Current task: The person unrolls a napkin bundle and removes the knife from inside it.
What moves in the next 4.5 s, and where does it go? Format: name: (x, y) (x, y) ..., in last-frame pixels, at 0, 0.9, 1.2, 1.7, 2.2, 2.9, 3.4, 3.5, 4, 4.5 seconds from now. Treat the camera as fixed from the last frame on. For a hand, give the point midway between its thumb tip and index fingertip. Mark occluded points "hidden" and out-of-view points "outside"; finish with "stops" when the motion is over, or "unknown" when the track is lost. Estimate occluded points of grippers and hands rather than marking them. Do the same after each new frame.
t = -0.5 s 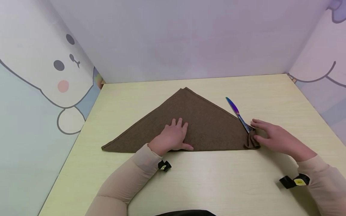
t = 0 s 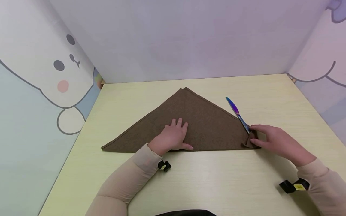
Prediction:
right hand: (254, 135) (257, 137) (255, 141) (262, 137) (268, 137) (275, 138) (278, 142) (279, 143) (279, 146) (257, 132)

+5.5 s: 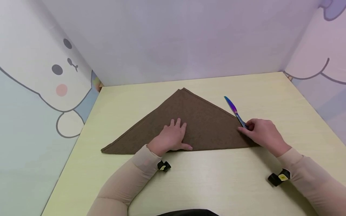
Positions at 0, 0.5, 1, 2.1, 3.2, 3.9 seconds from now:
iridescent table knife: (238, 116) (238, 117) (235, 117) (242, 113) (254, 106) (253, 106)
right hand: (245, 130) (245, 130) (245, 130) (254, 126) (262, 117) (261, 117)

